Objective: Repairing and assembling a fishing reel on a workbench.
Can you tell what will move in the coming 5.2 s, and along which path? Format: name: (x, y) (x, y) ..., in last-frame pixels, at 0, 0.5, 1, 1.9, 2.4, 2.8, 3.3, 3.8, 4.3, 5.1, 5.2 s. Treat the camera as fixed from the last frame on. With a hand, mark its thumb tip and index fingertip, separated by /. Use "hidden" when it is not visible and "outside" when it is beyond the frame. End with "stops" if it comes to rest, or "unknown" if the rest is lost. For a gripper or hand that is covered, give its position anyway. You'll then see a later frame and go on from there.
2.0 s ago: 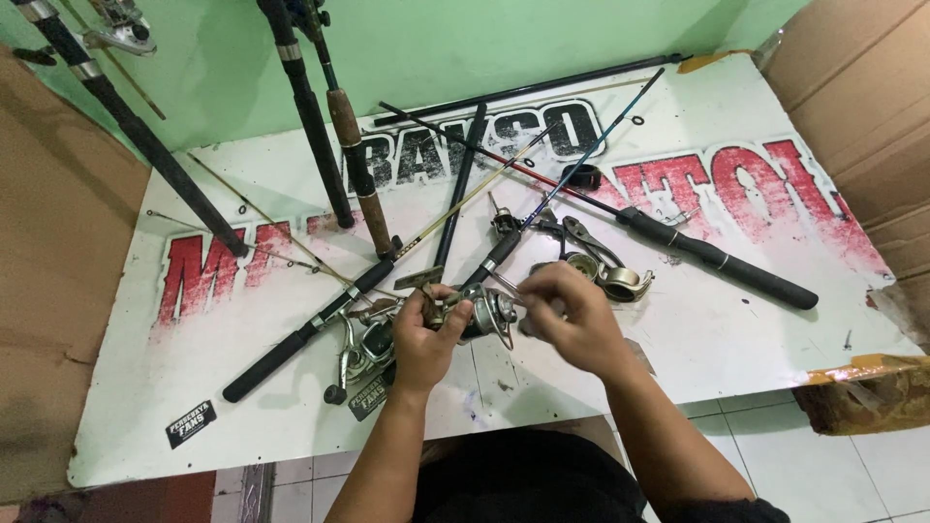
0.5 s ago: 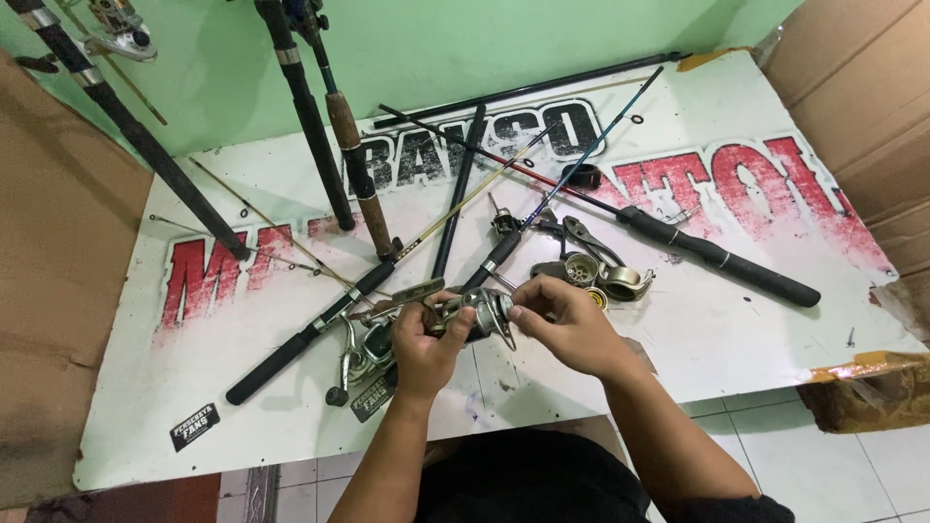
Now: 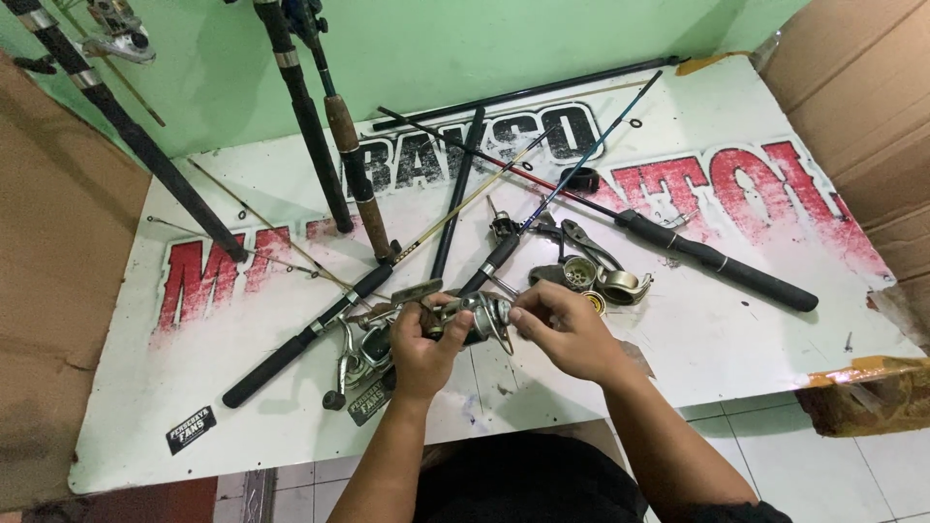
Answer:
right hand: (514, 318)/(514, 319) (514, 316)/(506, 315) (521, 323)/(512, 321) (514, 310)/(514, 304) (515, 299)/(505, 297) (515, 301)/(517, 305) (519, 307)/(515, 306) (509, 308)/(513, 323) (508, 310)/(505, 317) (502, 309)/(501, 304) (503, 310)/(496, 299)

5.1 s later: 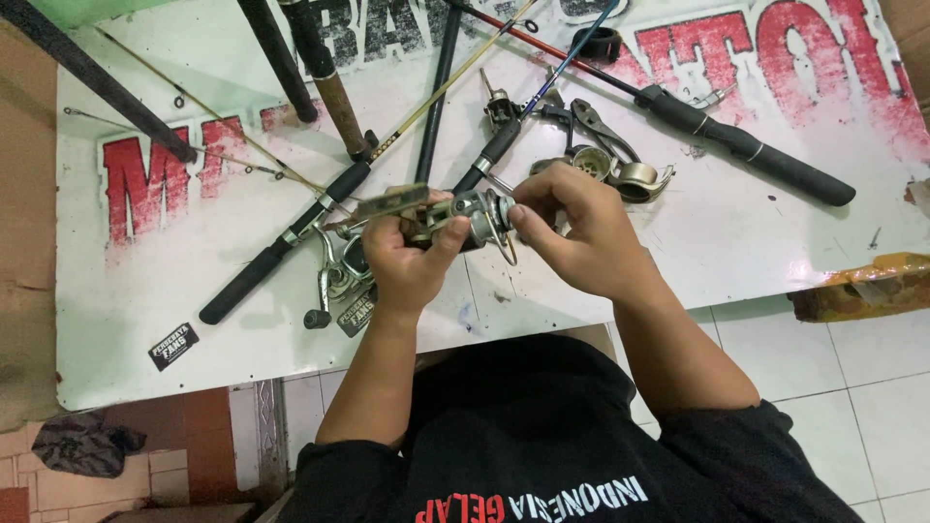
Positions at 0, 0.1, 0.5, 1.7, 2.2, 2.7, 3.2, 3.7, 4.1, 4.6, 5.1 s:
silver spinning reel body: (456, 221) (456, 218) (455, 218) (457, 227) (457, 227) (457, 222) (457, 223) (457, 222) (455, 226) (446, 237) (426, 231)
black and silver spool: (490, 214) (490, 212) (487, 214) (489, 221) (489, 219) (489, 217) (488, 221) (487, 219) (486, 223) (476, 236) (437, 225)
small drag knob: (507, 212) (507, 211) (504, 213) (508, 220) (509, 218) (507, 213) (503, 218) (503, 217) (502, 220) (496, 233) (537, 177)
left hand: (463, 215)/(441, 201) (464, 212)/(441, 200) (454, 204)/(438, 199) (463, 215)/(445, 203) (469, 218)/(447, 207) (460, 217)/(441, 206) (458, 209)/(446, 201) (458, 211)/(442, 202) (445, 206)/(440, 204) (453, 227)/(437, 219) (394, 215)/(400, 213)
right hand: (515, 211)/(514, 204) (517, 211)/(509, 199) (519, 214)/(511, 207) (520, 229)/(516, 212) (517, 225)/(518, 221) (520, 209)/(517, 211) (514, 216)/(510, 224) (514, 228)/(511, 232) (517, 211)/(508, 220) (491, 249)/(487, 218) (529, 197)/(533, 167)

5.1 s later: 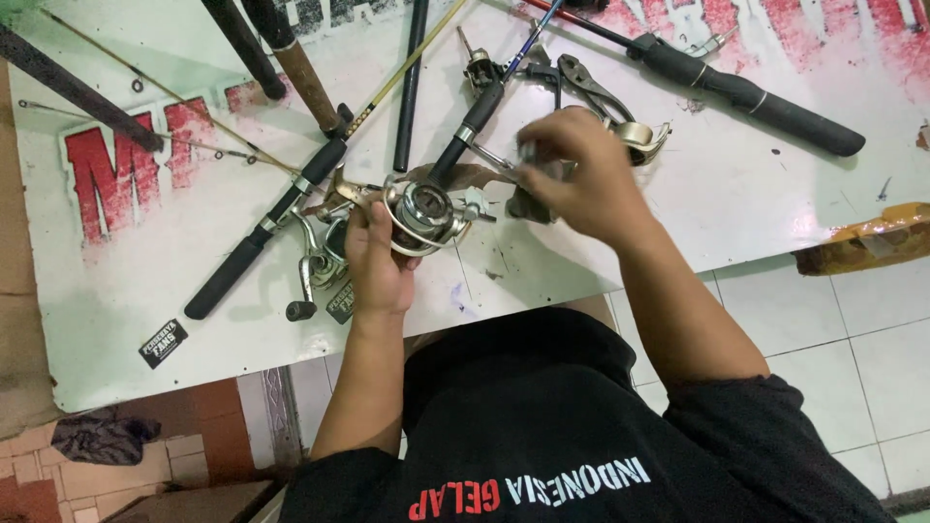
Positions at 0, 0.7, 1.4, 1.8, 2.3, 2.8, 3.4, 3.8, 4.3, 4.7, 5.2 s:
silver spinning reel body: (411, 215) (438, 205) (430, 198) (450, 162) (468, 163) (466, 165) (462, 159) (455, 155) (454, 146) (461, 154) (451, 147)
black and silver spool: (424, 208) (465, 195) (515, 122) (523, 121) (535, 119) (548, 117) stops
dark gray cloth scrap: (529, 200) (529, 200) (529, 200) (529, 200) (529, 200) (529, 200) (545, 203) (560, 173) (518, 147) (490, 156) (467, 152)
left hand: (375, 200)/(384, 197) (444, 221)/(424, 195) (400, 211)/(419, 179) (421, 170)/(429, 130) (459, 180)/(460, 135) (446, 174)/(449, 132) (444, 173)/(446, 137) (433, 166)/(430, 130) (449, 159)/(422, 126) (458, 159)/(441, 136) (439, 169)/(436, 155)
right hand: (519, 173)/(521, 140) (482, 203)/(474, 152) (509, 145)/(509, 97) (500, 188)/(496, 115) (482, 197)/(490, 149) (572, 181)/(566, 164) (549, 202)/(554, 170) (573, 158)/(572, 137) (534, 162)/(532, 122) (478, 174)/(469, 157) (461, 177)/(443, 167)

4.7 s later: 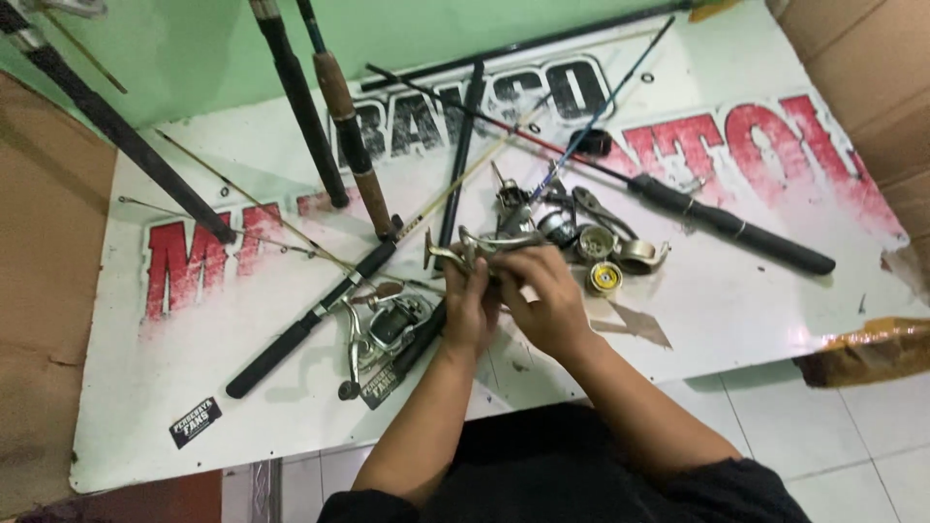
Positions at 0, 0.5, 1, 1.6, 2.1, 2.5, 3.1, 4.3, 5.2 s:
dark gray cloth scrap: (511, 259) (492, 259) (491, 268) (487, 262) (486, 268) (492, 258) (496, 268) (498, 253) (506, 252)
right hand: (500, 272)/(495, 259) (489, 274)/(476, 264) (494, 267)/(485, 262) (490, 269)/(478, 262) (490, 268)/(480, 262) (497, 262)/(491, 253) stops

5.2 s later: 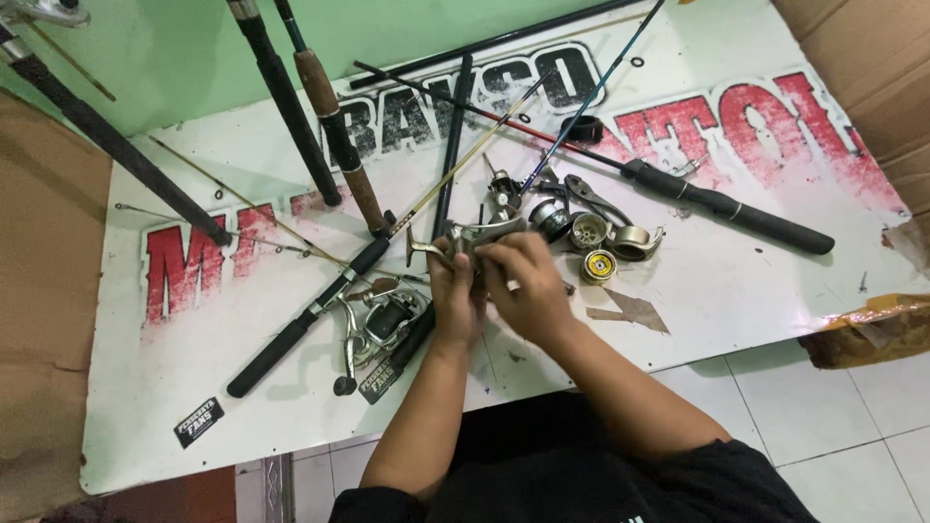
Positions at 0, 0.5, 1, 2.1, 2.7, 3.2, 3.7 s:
dark gray cloth scrap: (491, 241) (485, 250) (503, 258) (483, 247) (494, 252) (499, 246) (497, 243)

